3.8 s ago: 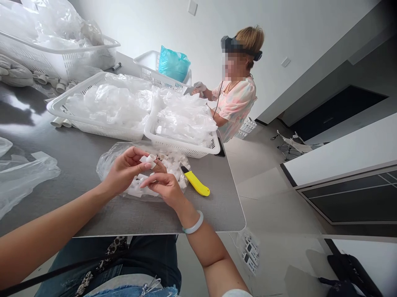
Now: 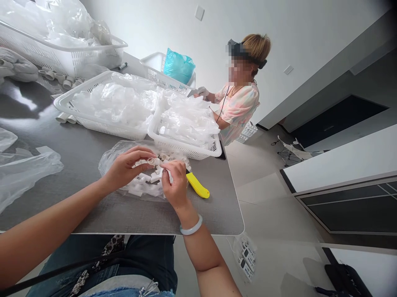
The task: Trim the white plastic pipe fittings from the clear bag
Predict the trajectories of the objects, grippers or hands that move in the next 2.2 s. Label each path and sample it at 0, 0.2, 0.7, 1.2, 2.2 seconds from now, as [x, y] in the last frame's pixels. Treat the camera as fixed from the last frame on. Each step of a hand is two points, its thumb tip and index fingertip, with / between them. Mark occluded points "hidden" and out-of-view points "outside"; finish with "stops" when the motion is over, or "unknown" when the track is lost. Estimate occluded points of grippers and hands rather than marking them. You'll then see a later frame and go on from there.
white plastic pipe fitting: [156, 163] [155, 163] [157, 168] [152, 166] [148, 155]
left hand: [153, 163]/[155, 160] [153, 165]/[156, 161] [153, 168]/[158, 169] [156, 169]/[157, 166] [152, 157]/[152, 154]
right hand: [165, 170]/[157, 167] [163, 171]/[156, 167] [161, 167]/[158, 164] [160, 172]/[156, 166] [190, 176]/[186, 167]

